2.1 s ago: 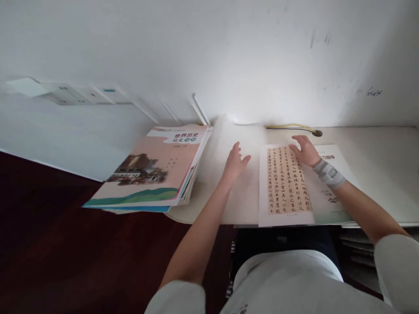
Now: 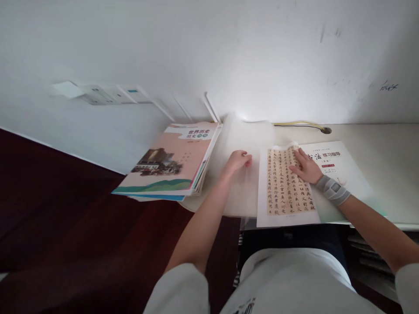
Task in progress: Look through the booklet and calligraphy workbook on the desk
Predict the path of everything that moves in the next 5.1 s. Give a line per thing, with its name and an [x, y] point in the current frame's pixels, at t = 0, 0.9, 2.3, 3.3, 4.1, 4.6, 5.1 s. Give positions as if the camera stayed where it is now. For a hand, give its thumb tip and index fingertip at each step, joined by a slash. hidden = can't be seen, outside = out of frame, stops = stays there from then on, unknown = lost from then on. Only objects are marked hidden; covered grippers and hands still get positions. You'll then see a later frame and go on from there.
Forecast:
white and green calligraphy workbook: [313, 184] [313, 186] [312, 183] [307, 184] [320, 186] [328, 178] [328, 182]
left hand: [250, 157]/[250, 154] [288, 145]/[283, 149] [247, 200]/[246, 191] [245, 199]/[243, 188] [276, 153]/[293, 146] [335, 172]/[322, 150] [357, 193]/[352, 169]
right hand: [290, 168]/[292, 150] [289, 169]/[291, 153] [304, 218]/[289, 210] [282, 227]/[271, 209] [317, 166]/[312, 151] unknown

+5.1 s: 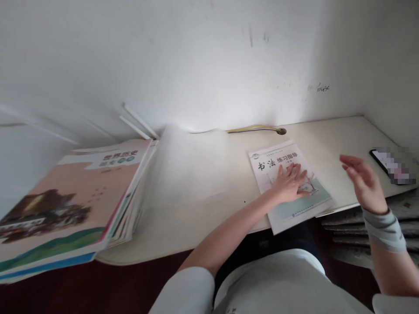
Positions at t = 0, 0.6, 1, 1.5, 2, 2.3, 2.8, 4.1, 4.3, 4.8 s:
white and green calligraphy workbook: [288, 185] [288, 190] [284, 208] [280, 204] [281, 203] [282, 190] [284, 198] [281, 191] [281, 175] [283, 180]
left hand: [313, 191]/[307, 167] [261, 163]/[254, 158] [265, 162]/[257, 169] [253, 154]/[253, 155] [258, 161]/[256, 162] [251, 153]/[251, 155] [250, 159]/[253, 160] [282, 224]/[287, 207] [274, 194]/[282, 187] [289, 204]/[287, 183]
right hand: [348, 172]/[341, 157] [330, 194]/[332, 186] [336, 182]/[343, 194] [320, 170]/[321, 168] [302, 169]/[302, 167] [298, 166]/[305, 167] [306, 157]/[302, 154] [314, 220]/[304, 211] [316, 192]/[304, 188] [288, 202]/[284, 182]

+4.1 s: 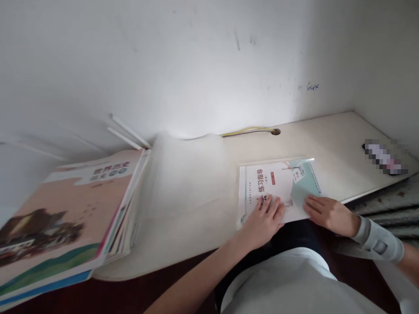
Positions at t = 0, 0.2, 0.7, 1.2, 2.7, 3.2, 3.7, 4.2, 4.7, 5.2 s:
white and green calligraphy workbook: [279, 189] [277, 173] [279, 179] [281, 179] [281, 178] [282, 177] [282, 179] [282, 179] [283, 180] [288, 180]
left hand: [281, 221]/[285, 205] [272, 192]/[280, 185] [287, 202]/[284, 181] [284, 187]/[276, 169] [245, 153]/[243, 155] [242, 154]/[238, 162] [270, 161]/[269, 154] [274, 165]/[270, 154] [275, 179]/[268, 162] [286, 204]/[291, 199]
right hand: [312, 215]/[303, 208] [313, 188]/[301, 185] [286, 199]/[281, 181] [294, 169]/[292, 155] [275, 149]/[273, 151] [299, 144]/[308, 151] [293, 147]/[300, 153] [277, 168]/[273, 157] [300, 159]/[300, 151] [312, 159]/[319, 163]

